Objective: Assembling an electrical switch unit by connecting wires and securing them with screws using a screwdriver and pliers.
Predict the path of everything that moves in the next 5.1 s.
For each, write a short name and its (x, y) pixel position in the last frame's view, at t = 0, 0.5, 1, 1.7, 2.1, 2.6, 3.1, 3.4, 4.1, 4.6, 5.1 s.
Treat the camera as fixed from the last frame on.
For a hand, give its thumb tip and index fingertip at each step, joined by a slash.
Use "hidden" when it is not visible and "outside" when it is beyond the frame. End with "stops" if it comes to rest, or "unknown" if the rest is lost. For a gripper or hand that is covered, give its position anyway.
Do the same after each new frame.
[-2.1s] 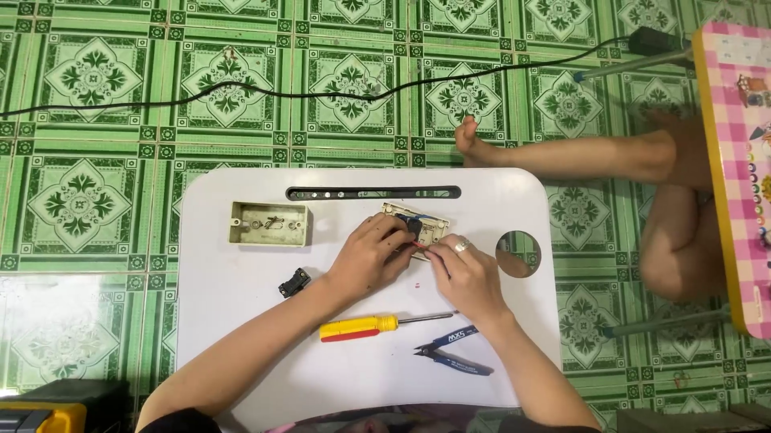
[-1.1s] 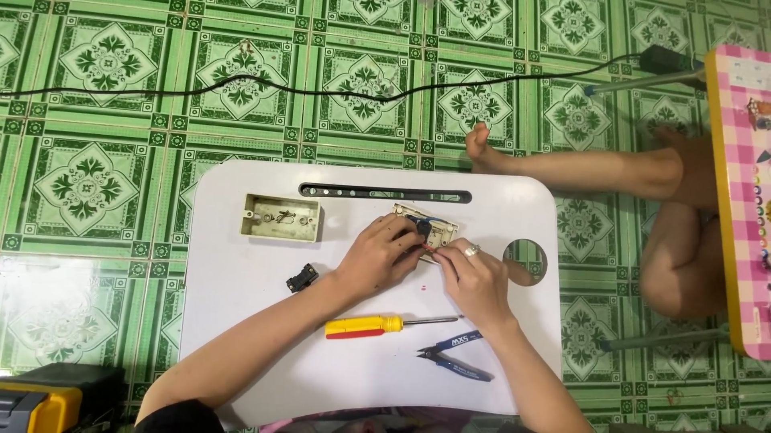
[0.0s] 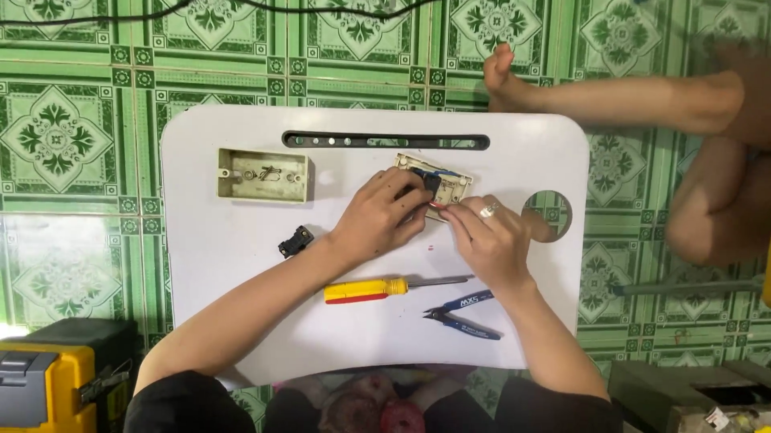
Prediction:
black tweezers: (459, 223) (460, 226) (457, 224) (461, 220) (460, 219) (462, 220) (478, 218) (471, 216) (479, 216) (472, 211) (472, 214)
right hand: (444, 204)/(449, 211) (445, 207)/(449, 213) (444, 205)/(447, 211) (445, 205)/(450, 211) (445, 204)/(447, 211) (446, 209)/(446, 209) (458, 209)/(450, 203) (457, 209)/(453, 199) (464, 207)/(451, 205) (458, 204)/(454, 201) (454, 206)/(455, 204)

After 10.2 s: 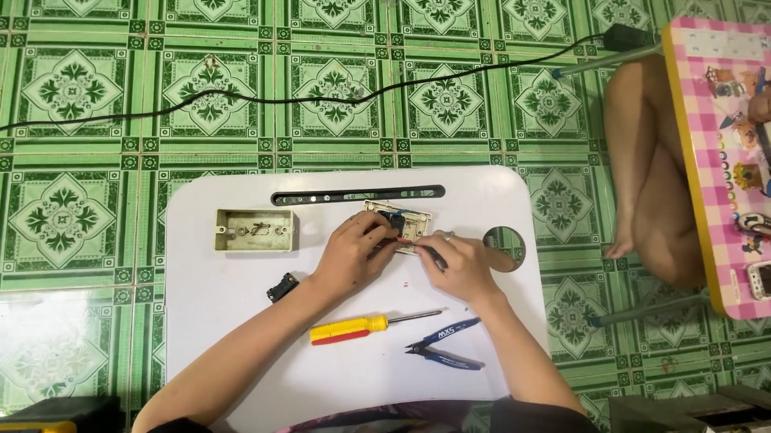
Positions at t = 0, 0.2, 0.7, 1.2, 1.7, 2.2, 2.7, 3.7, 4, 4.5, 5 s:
cream switch plate with black module and wires: (396, 226) (395, 226) (392, 224) (383, 224) (391, 230) (389, 236) (392, 237) (382, 250) (382, 245) (384, 252) (382, 245)
black tweezers: (431, 254) (430, 255) (423, 250) (419, 249) (428, 254) (427, 248) (426, 252) (424, 250) (435, 244) (420, 243) (419, 241)
left hand: (397, 242)/(396, 236) (396, 241)/(396, 236) (399, 241)/(396, 235) (395, 233)/(394, 234) (391, 248)/(389, 225) (285, 203)/(288, 189) (377, 232)/(381, 212) (359, 219)/(374, 227) (358, 218)/(371, 226) (371, 224)/(379, 228) (376, 232)/(384, 229)

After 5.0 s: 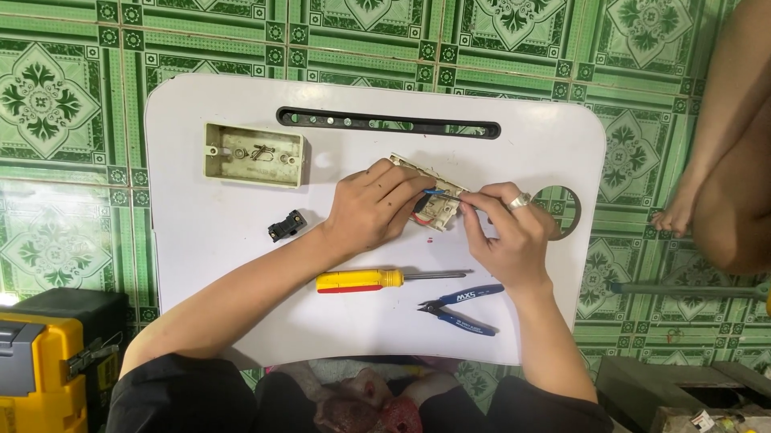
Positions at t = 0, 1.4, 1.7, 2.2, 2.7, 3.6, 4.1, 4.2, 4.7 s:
cream switch plate with black module and wires: (420, 194) (424, 206) stops
left hand: (421, 183)/(432, 181) (427, 233)/(445, 168) (427, 234)/(439, 179) (426, 235)/(435, 180) (428, 235)/(436, 177) (429, 235)/(443, 178) stops

